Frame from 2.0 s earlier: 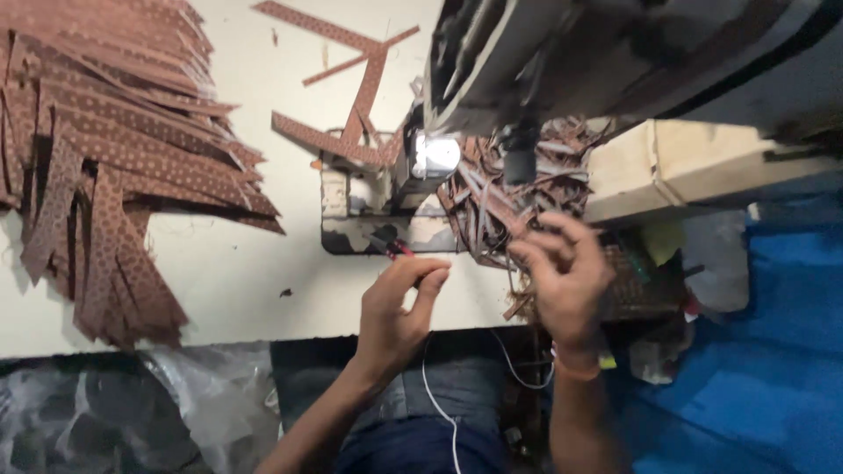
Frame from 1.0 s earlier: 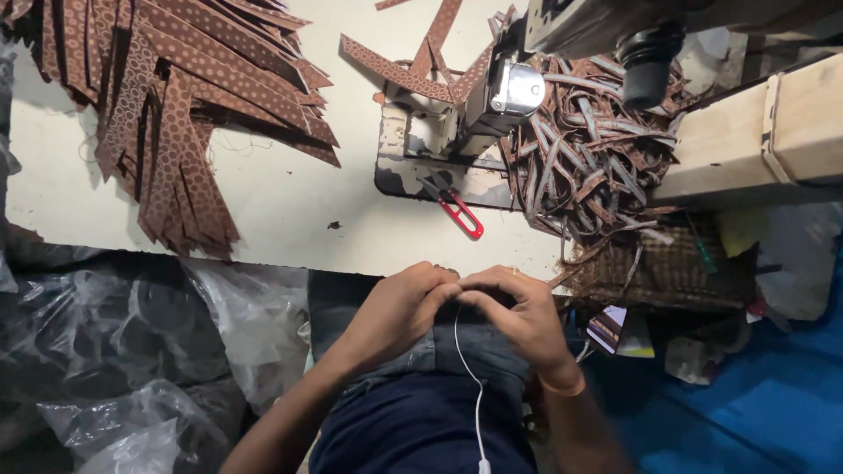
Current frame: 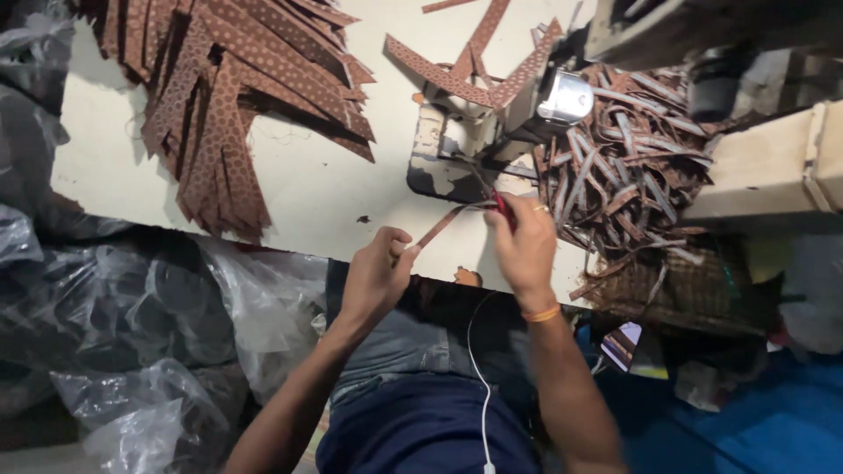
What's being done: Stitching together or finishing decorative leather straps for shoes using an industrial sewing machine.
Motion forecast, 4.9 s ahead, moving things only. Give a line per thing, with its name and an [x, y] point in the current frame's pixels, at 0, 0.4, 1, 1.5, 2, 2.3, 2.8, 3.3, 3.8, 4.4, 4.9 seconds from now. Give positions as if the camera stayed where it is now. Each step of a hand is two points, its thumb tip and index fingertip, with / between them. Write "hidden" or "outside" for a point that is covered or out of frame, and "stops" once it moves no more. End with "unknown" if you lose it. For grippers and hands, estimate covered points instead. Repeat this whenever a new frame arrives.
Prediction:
red thread snips: [495, 198] [447, 250] [470, 257] [484, 257] [452, 267] [472, 253] [493, 240] [524, 222] stops
thin brown leather strip: [441, 224] [444, 225] [443, 226] [442, 226] [442, 224] [441, 229] [442, 228] [451, 258] [494, 258] [505, 253] [512, 260]
V-shaped patterned leather strap: hidden hidden hidden hidden hidden hidden hidden hidden hidden [210, 44] [204, 74]
left hand: [416, 250]/[408, 243] [418, 246]/[404, 246] [416, 246]/[404, 246] [414, 248]/[404, 246] [416, 247]/[406, 246] [416, 246]/[406, 245] [417, 248]/[406, 246] [437, 270]/[434, 261] [200, 25]/[169, 12] [197, 5]/outside [207, 97]/[204, 72]
right hand: [489, 214]/[497, 200] [454, 266]/[460, 261] [472, 259]/[476, 260] [482, 259]/[485, 258] [474, 257]/[476, 256] [468, 263]/[472, 260] [482, 261]/[485, 258] [467, 245]/[481, 223] [491, 243]/[477, 229] [503, 253]/[502, 240] [512, 264]/[509, 252]

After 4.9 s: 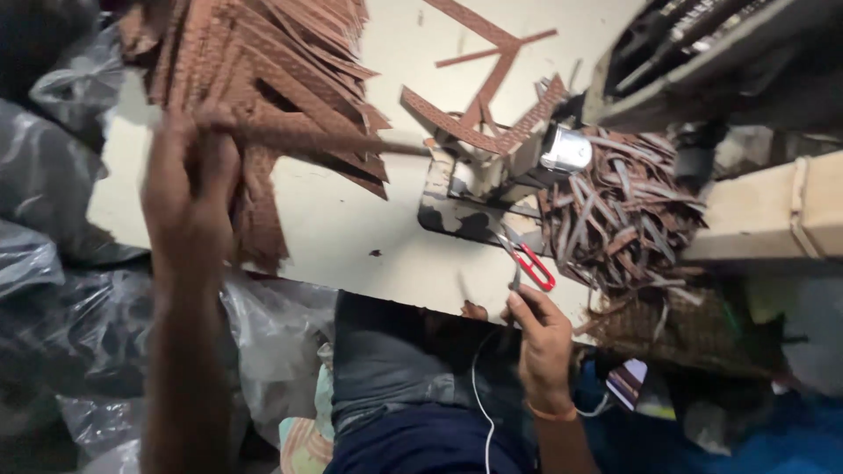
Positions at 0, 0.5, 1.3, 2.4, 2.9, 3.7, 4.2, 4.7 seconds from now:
thin brown leather strip: [514, 296] [486, 290] [485, 306] [501, 322] [505, 315] [549, 181] [540, 119] [541, 97]
V-shaped patterned leather strap: [244, 132] [501, 314] [497, 299] [519, 346] [514, 350] [556, 213] [541, 159] [547, 140]
left hand: [244, 151]/[243, 130] [486, 307]/[490, 296] [485, 295]/[488, 281] [498, 356]/[495, 335] [503, 351]/[495, 336] [554, 198]/[526, 168] [538, 145]/[525, 134] [537, 143]/[535, 105]
right hand: [514, 301]/[511, 289] [498, 324]/[488, 316] [502, 350]/[501, 336] [515, 323]/[527, 308] [522, 306]/[541, 289] [546, 238]/[571, 204] [540, 182]/[555, 148] [549, 153]/[565, 131]

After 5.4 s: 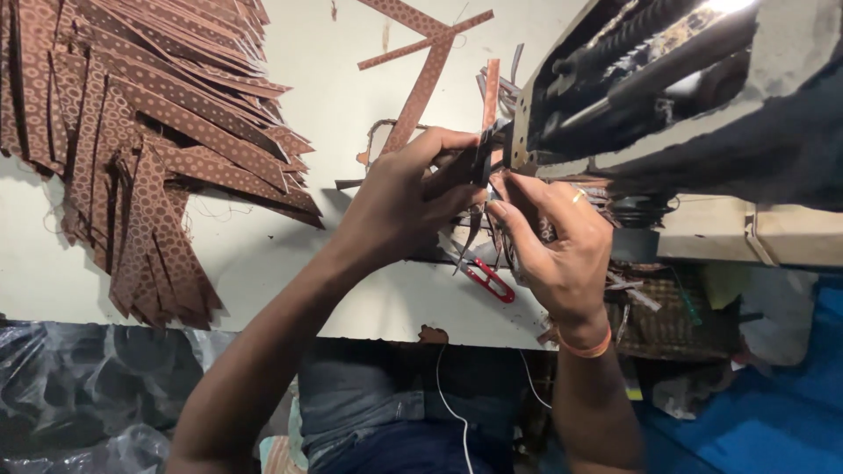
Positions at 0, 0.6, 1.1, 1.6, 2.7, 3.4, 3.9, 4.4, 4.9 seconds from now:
red thread snips: [485, 276] [489, 287] [493, 296] [448, 258] [460, 266] stops
thin brown leather strip: [491, 105] [426, 164] [426, 164] [426, 164] hidden hidden hidden [453, 101] hidden
V-shaped patterned leather strap: [497, 184] [484, 205] [488, 216] [488, 216] [486, 206] [464, 154] [477, 137] [443, 59] [425, 188]
stitched patterned leather strap: [353, 184] [353, 184] [393, 215] [393, 238] [442, 22] stops
thin brown leather strip: hidden hidden hidden hidden [348, 132] [348, 132] [348, 132] [348, 132] [336, 151]
left hand: [479, 196]/[478, 147] [483, 249]/[454, 182] [385, 231]/[384, 211] [377, 253]/[381, 231] [445, 160]/[444, 156] [472, 220]/[467, 170] [467, 195]/[468, 155] [436, 60]/[445, 87] [381, 188]/[374, 174]
right hand: [499, 205]/[510, 175] [480, 300]/[484, 281] [501, 305]/[485, 300] [454, 271]/[430, 286] [457, 294]/[471, 271] [512, 224]/[507, 181] [700, 343]/[710, 315] [828, 429]/[841, 419] [539, 226]/[528, 208]

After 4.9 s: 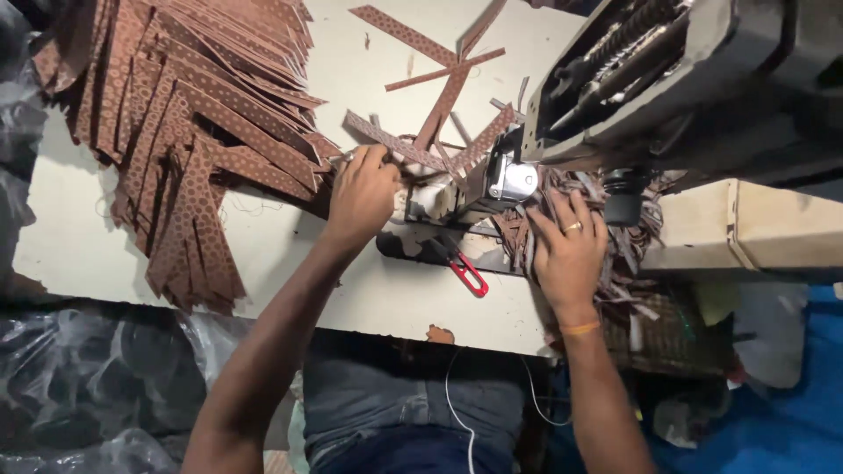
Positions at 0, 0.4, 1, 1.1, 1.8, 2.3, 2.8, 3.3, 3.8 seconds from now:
red thread snips: [462, 269] [462, 269] [462, 269] [462, 269] [472, 274] [414, 326] [436, 314] [423, 328] [425, 326]
thin brown leather strip: [369, 147] [431, 302] [429, 351] [438, 345] [402, 307] [409, 296] stops
left hand: [403, 186]/[396, 174] [398, 320]/[403, 310] [417, 351]/[420, 357] [412, 351]/[415, 358] [379, 328]/[372, 315] [387, 320]/[376, 318] stops
right hand: [541, 230]/[531, 212] [454, 326]/[457, 301] [448, 344]/[444, 339] [466, 325]/[454, 325] [469, 279]/[476, 277] [417, 333]/[424, 331] [435, 314]/[439, 313] [424, 324]/[431, 326] [427, 323]/[434, 325]

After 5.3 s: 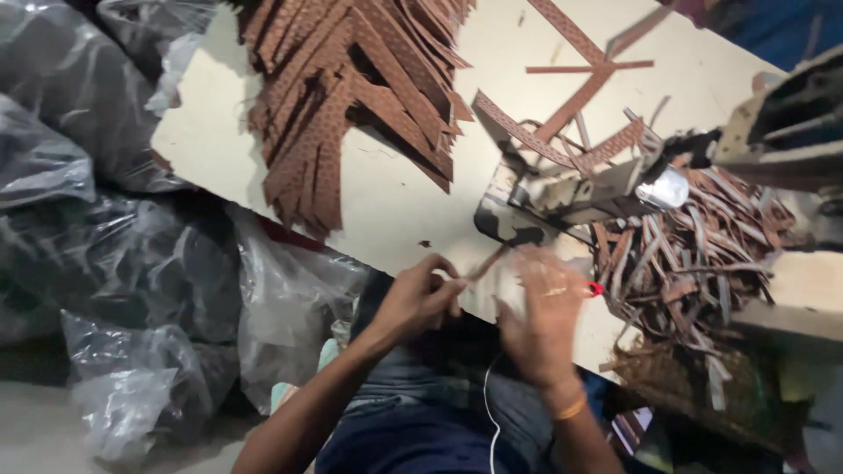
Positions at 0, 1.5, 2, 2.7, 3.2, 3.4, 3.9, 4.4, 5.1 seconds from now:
thin brown leather strip: [485, 267] [531, 286] [543, 310] [545, 289] [563, 299] [552, 303] [572, 305] [545, 290] [524, 308]
V-shaped patterned leather strap: hidden [548, 322] [532, 325] [542, 319] [534, 312] [528, 309] [530, 319] [546, 317] [537, 292]
left hand: [464, 282]/[456, 282] [518, 334]/[543, 321] [502, 362]/[497, 333] [533, 307]/[539, 308] [524, 308]/[521, 292] [518, 305]/[520, 292] [515, 305]/[520, 293] [534, 305]/[538, 293] [524, 278]/[527, 273]
right hand: [500, 295]/[517, 258] [555, 316]/[540, 323] [551, 346]/[542, 346] [545, 323]/[560, 287] [550, 335]/[537, 327] [547, 337]/[537, 328] [564, 326]/[545, 319] [554, 322]/[528, 309] [521, 360]/[517, 336]

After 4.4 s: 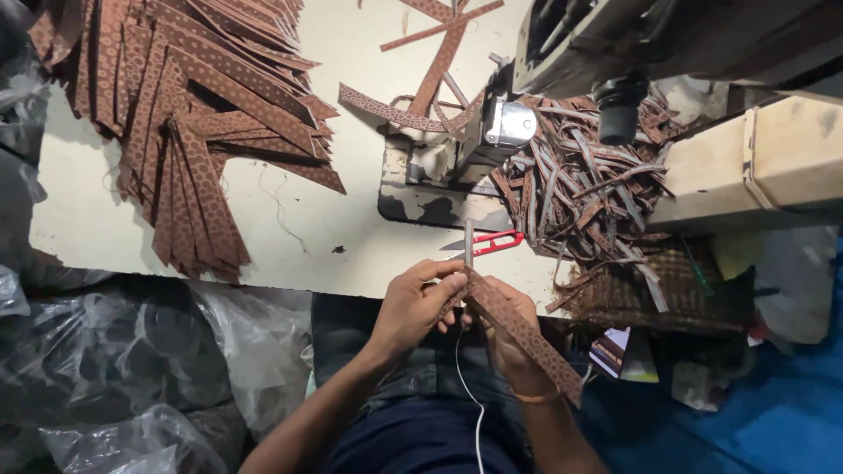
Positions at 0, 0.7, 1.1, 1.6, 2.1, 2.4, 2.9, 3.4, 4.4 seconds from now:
thin brown leather strip: [469, 261] [456, 285] [485, 288] [484, 296] [487, 293] [482, 282] [504, 197] [505, 69] [499, 65]
V-shaped patterned leather strap: [477, 286] [464, 265] [483, 322] [486, 328] [488, 337] [485, 326] [501, 251] [500, 148] [498, 128]
left hand: [460, 279]/[465, 265] [447, 255]/[453, 249] [470, 315]/[481, 299] [470, 328]/[472, 307] [480, 336]/[470, 318] [474, 322]/[467, 305] [489, 240]/[467, 200] [495, 124]/[477, 104] [484, 123]/[477, 77]
right hand: [484, 289]/[461, 284] [467, 335]/[455, 314] [484, 301]/[484, 290] [488, 300]/[496, 290] [494, 287]/[511, 277] [495, 281]/[501, 268] [486, 269]/[513, 226] [499, 157]/[512, 122] [504, 126]/[517, 106]

